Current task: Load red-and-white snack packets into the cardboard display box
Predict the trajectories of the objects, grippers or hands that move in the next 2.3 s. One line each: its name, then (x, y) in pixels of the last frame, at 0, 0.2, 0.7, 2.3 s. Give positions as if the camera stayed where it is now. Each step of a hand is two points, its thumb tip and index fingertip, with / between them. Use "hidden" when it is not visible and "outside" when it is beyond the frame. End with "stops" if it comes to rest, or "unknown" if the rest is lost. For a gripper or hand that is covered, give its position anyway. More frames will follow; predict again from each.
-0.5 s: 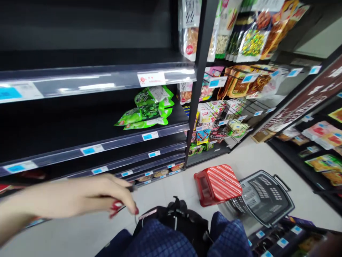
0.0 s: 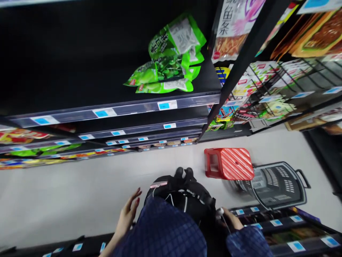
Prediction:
left hand: (144, 193)/(148, 189) (171, 190)/(171, 190) (186, 196)/(181, 189) (186, 193)/(185, 192)
right hand: (217, 215)/(214, 214) (202, 198)/(199, 194) (191, 200)/(192, 194) (194, 201)/(198, 197)

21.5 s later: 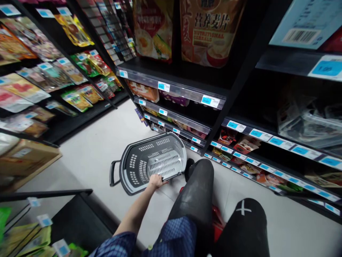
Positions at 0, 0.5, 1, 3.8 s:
gray plastic shopping basket: (152, 161) (141, 173) (164, 159) (162, 183)
red-and-white cardboard display box of snack packets: (246, 145) (246, 145) (246, 145) (249, 188)
left hand: (165, 181)/(158, 180) (165, 180)/(163, 176) (181, 174)/(178, 171) (243, 186)/(260, 193)

